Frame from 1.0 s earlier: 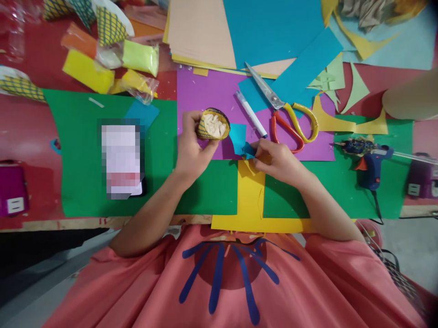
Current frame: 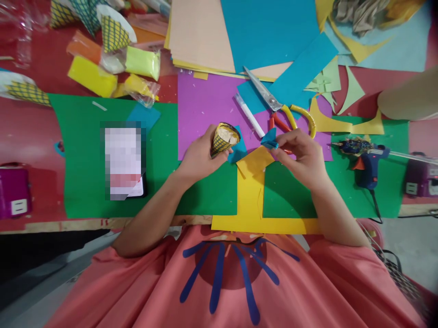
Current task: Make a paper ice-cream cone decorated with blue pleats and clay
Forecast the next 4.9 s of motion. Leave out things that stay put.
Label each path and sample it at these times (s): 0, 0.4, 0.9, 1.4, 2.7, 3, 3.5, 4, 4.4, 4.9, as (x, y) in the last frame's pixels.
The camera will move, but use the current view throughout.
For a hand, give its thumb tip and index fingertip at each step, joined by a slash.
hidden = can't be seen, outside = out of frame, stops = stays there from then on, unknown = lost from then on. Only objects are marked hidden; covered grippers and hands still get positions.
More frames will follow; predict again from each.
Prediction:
yellow crosshatched paper cone: (224, 139) (230, 144) (230, 144) (230, 144) (229, 143) (231, 145) (234, 150) stops
blue pleated paper: (270, 138) (254, 132) (266, 133) (263, 139) (263, 142) (264, 144) (255, 144) (259, 148) (248, 145) (257, 136)
left hand: (228, 151)/(226, 139) (227, 156)/(227, 140) (226, 156)/(225, 139) (226, 156)/(223, 138) (225, 155)/(222, 137) (226, 155)/(225, 139) (231, 161)/(232, 148) stops
right hand: (270, 149)/(275, 149) (258, 138)/(264, 131) (269, 126)/(273, 128) (264, 128)/(267, 128) (263, 132)/(260, 143) (262, 135)/(263, 135) (259, 137)/(260, 137) (270, 138)/(256, 142) (255, 140)/(243, 142) (263, 138)/(251, 139)

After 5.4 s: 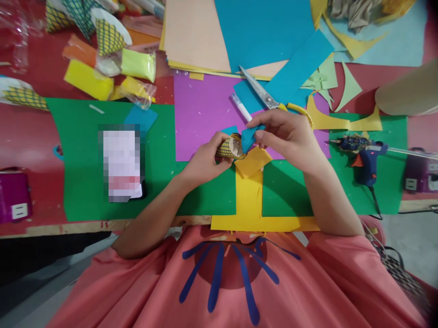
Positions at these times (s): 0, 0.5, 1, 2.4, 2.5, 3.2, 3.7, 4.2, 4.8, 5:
blue pleated paper: (250, 137) (251, 136) (254, 137) (241, 141) (241, 141) (242, 142) (244, 142) (241, 143) (240, 143) (242, 139)
right hand: (249, 133)/(245, 129) (254, 133)/(248, 129) (256, 122)/(252, 123) (239, 142)/(234, 140) (239, 144)/(234, 140) (237, 144)/(237, 143) (238, 143)/(238, 142) (243, 136)/(242, 142) (240, 136)/(240, 140) (242, 140)/(236, 133)

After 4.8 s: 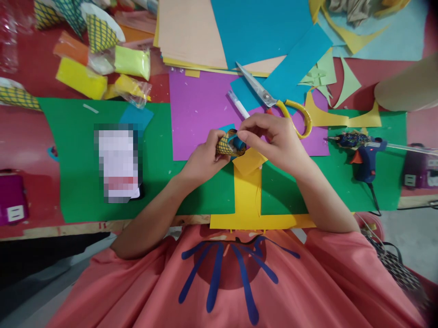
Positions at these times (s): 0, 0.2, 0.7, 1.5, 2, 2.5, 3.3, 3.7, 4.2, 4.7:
left hand: (227, 156)/(224, 138) (229, 155)/(226, 139) (230, 156)/(227, 140) (230, 157)/(227, 142) (231, 159)/(228, 145) (232, 160)/(228, 148) (231, 160)/(229, 147) (232, 160)/(227, 149) (232, 160)/(229, 149) (231, 159)/(228, 141)
right hand: (237, 134)/(238, 138) (239, 138)/(233, 131) (242, 140)/(232, 126) (245, 138)/(234, 136) (242, 139)/(234, 145) (240, 143)/(233, 148) (235, 141)/(233, 145) (233, 141)/(238, 146) (232, 142)/(237, 148) (236, 137)/(238, 128)

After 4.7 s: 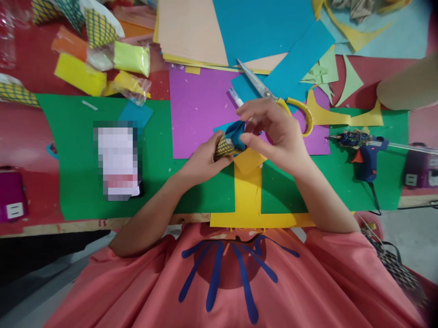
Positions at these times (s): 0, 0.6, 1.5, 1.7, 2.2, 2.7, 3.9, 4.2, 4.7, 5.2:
left hand: (231, 158)/(229, 139) (232, 159)/(231, 139) (231, 160)/(230, 138) (231, 160)/(229, 138) (232, 161)/(232, 146) (232, 160)/(231, 144) (230, 156)/(227, 142) (225, 152)/(222, 137) stops
right hand: (237, 135)/(239, 126) (237, 138)/(237, 118) (243, 143)/(240, 119) (246, 143)/(238, 134) (242, 139)/(236, 144) (236, 140)/(232, 145) (232, 139)/(239, 140) (238, 139)/(235, 147) (235, 137)/(238, 147) (235, 140)/(240, 150)

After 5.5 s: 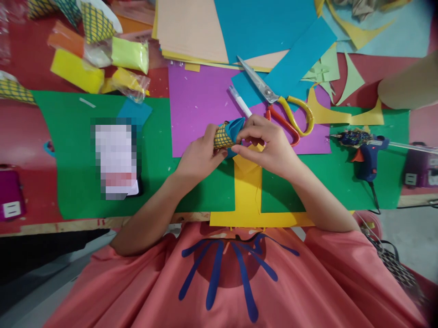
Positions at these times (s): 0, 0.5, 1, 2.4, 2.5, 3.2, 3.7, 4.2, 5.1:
blue pleated paper: (235, 128) (235, 128) (229, 120) (231, 126) (232, 127) (235, 132) stops
left hand: (224, 150)/(220, 135) (233, 147)/(226, 129) (232, 143)/(228, 130) (229, 143)/(218, 121) (229, 144)/(218, 122) (230, 148)/(220, 126) (231, 149)/(221, 127) (227, 148)/(225, 128) (233, 150)/(223, 129)
right hand: (232, 143)/(236, 148) (237, 140)/(241, 144) (239, 143)/(240, 137) (240, 137)/(234, 136) (239, 138)/(234, 139) (233, 140)/(242, 150) (234, 135)/(246, 152) (233, 133)/(245, 150) (229, 135)/(243, 148)

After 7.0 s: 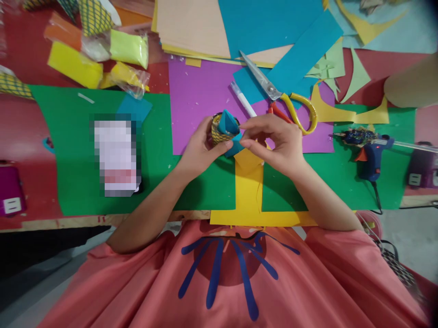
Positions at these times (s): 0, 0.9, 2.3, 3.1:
yellow crosshatched paper cone: (220, 130) (225, 141) (225, 144) (227, 143)
blue pleated paper: (229, 123) (231, 129) (228, 132) (240, 148)
left hand: (234, 143)/(228, 123) (230, 149)/(238, 133) (229, 142)/(232, 133) (236, 154)/(230, 128)
right hand: (238, 142)/(238, 134) (238, 136)/(240, 143) (239, 141)/(236, 140) (230, 138)/(244, 141)

